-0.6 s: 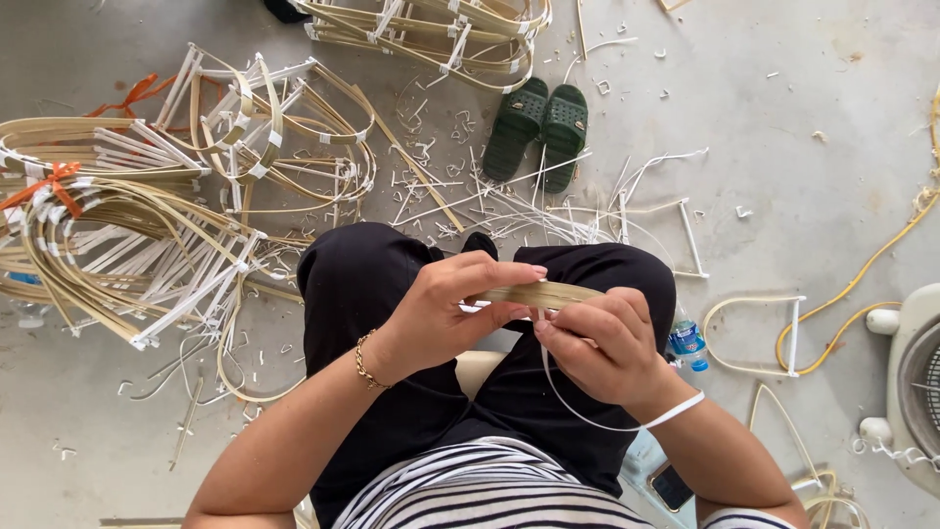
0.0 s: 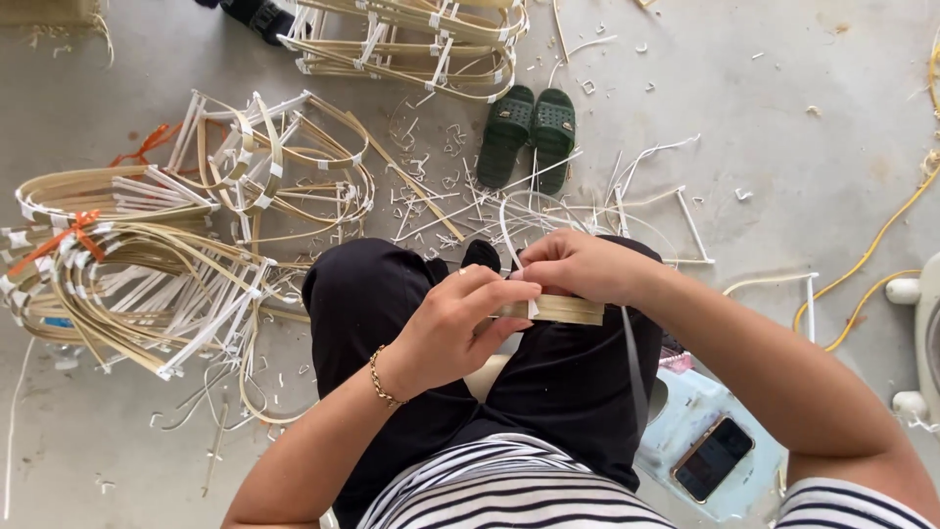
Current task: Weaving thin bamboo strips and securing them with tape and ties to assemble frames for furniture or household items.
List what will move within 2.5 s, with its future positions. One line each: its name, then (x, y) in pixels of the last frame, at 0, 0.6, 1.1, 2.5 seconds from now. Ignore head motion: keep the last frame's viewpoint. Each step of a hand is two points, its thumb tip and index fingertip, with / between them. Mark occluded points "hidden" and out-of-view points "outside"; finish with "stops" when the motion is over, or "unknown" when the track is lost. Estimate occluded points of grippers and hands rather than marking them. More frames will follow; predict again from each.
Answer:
bent bamboo strip frame: (549, 309) (539, 287) (528, 308) (534, 314)
long white binding strip: (629, 335) (529, 290) (547, 379) (586, 419)
left hand: (523, 326)/(532, 292) (519, 302)/(529, 274) (517, 321)/(536, 294) (515, 329)/(526, 307)
right hand: (517, 273)/(535, 290) (520, 308)/(514, 312) (552, 305)/(558, 301) (543, 389)/(551, 373)

